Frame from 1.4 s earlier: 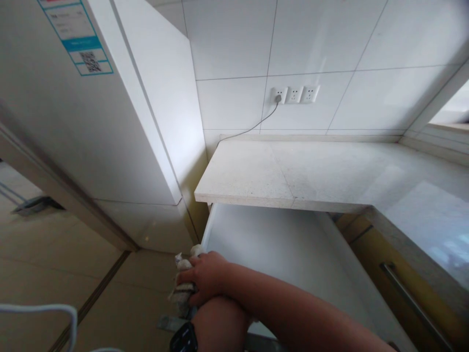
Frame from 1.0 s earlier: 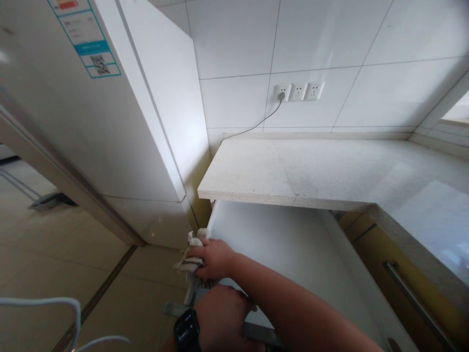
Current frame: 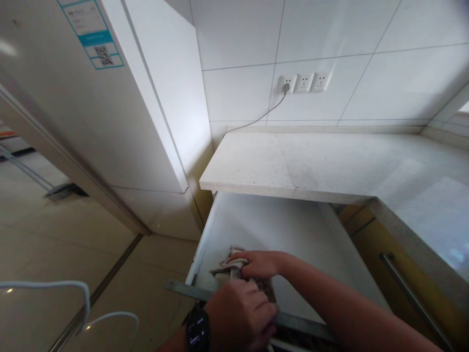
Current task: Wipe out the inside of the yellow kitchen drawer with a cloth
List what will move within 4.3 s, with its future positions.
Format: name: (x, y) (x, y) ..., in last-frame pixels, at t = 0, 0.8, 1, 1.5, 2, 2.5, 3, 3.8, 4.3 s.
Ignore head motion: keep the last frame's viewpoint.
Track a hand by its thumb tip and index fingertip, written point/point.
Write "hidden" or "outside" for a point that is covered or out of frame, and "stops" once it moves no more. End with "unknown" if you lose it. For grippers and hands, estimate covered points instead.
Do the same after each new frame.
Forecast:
white and brown patterned cloth: (236, 268) (223, 280) (213, 277) (218, 280) (224, 282) (230, 283) (225, 275) (224, 253) (264, 219)
left hand: (274, 333)/(273, 314) (308, 338)/(309, 331) (305, 337)/(310, 331) (306, 339)/(310, 334) (304, 342)/(307, 333) (305, 344)/(310, 335) (304, 346)/(308, 334) (304, 342)/(311, 333) (302, 342)/(315, 329)
right hand: (246, 276)/(226, 268) (226, 288)/(213, 279) (219, 282)/(203, 270) (222, 287)/(210, 277) (224, 290)/(214, 281) (234, 291)/(220, 283) (236, 285)/(214, 272) (229, 270)/(217, 252) (264, 226)/(260, 213)

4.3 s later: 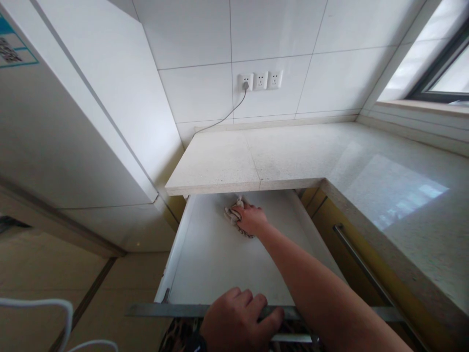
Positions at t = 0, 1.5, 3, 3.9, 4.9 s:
white and brown patterned cloth: (237, 215) (227, 221) (240, 217) (243, 214) (234, 218)
right hand: (238, 222)/(234, 209) (227, 229)/(222, 215) (240, 226)/(235, 211) (242, 220)/(240, 206) (233, 229)/(230, 213)

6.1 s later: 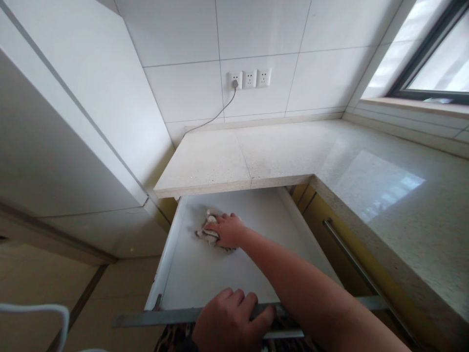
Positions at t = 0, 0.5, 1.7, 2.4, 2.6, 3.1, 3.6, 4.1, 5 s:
white and brown patterned cloth: (212, 231) (240, 209) (230, 212) (254, 205) (236, 209) (223, 218) (249, 208) (217, 219) (214, 227)
right hand: (214, 245)/(206, 228) (240, 213)/(239, 201) (229, 222)/(225, 209) (254, 204)/(255, 197) (235, 218)/(232, 206) (226, 226)/(219, 212) (245, 212)/(243, 201) (222, 229)/(214, 216) (218, 239)/(208, 225)

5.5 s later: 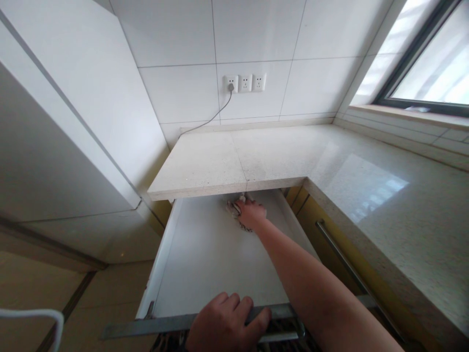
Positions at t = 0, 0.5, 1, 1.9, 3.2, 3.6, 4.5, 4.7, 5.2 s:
white and brown patterned cloth: (241, 209) (224, 215) (210, 227) (195, 242) (235, 211) (218, 225) (212, 231) (215, 226) (218, 225)
right hand: (238, 215)/(237, 203) (225, 224)/(221, 210) (215, 239)/(207, 224) (198, 258)/(189, 243) (234, 217)/(231, 203) (222, 236)/(213, 221) (215, 243)/(205, 228) (219, 238)/(209, 223) (221, 238)/(212, 222)

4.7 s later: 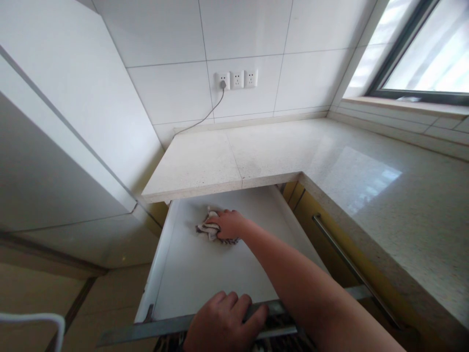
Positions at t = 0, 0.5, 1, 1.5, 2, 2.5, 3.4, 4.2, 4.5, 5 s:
white and brown patterned cloth: (212, 226) (215, 224) (230, 212) (198, 244) (235, 230) (254, 221) (241, 234) (234, 242) (248, 224) (242, 235)
left hand: (256, 318)/(264, 307) (256, 316)/(264, 305) (252, 321)/(251, 313) (250, 323)/(242, 325) (254, 319)/(247, 322) (250, 311)/(247, 320) (249, 310)/(246, 320) (253, 314)/(247, 322) (253, 317)/(247, 322) (253, 313)/(246, 321)
right hand: (216, 237)/(206, 223) (218, 237)/(209, 222) (231, 218)/(227, 204) (204, 261)/(192, 245) (244, 245)/(230, 228) (260, 233)/(248, 215) (250, 248)/(235, 230) (245, 254)/(227, 237) (253, 232)/(243, 216) (252, 247)/(235, 228)

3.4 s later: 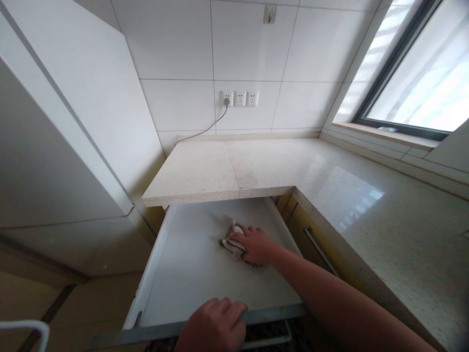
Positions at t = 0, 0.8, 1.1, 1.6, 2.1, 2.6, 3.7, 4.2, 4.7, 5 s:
white and brown patterned cloth: (236, 242) (229, 250) (243, 233) (237, 244) (240, 237) (245, 234) (245, 234) (246, 232) (241, 236) (233, 241)
left hand: (241, 317)/(238, 327) (245, 319)/(239, 328) (245, 322)/(239, 328) (245, 318)/(238, 327) (247, 319)/(239, 325) (246, 319)/(238, 327) (244, 319)/(238, 328) (247, 324)/(240, 328) stops
right hand: (244, 257)/(230, 238) (239, 263)/(222, 244) (247, 241)/(238, 225) (245, 256)/(230, 236) (248, 251)/(234, 232) (249, 243)/(241, 224) (250, 243)/(242, 224) (250, 241)/(242, 223) (247, 244)/(237, 226) (241, 253)/(230, 233)

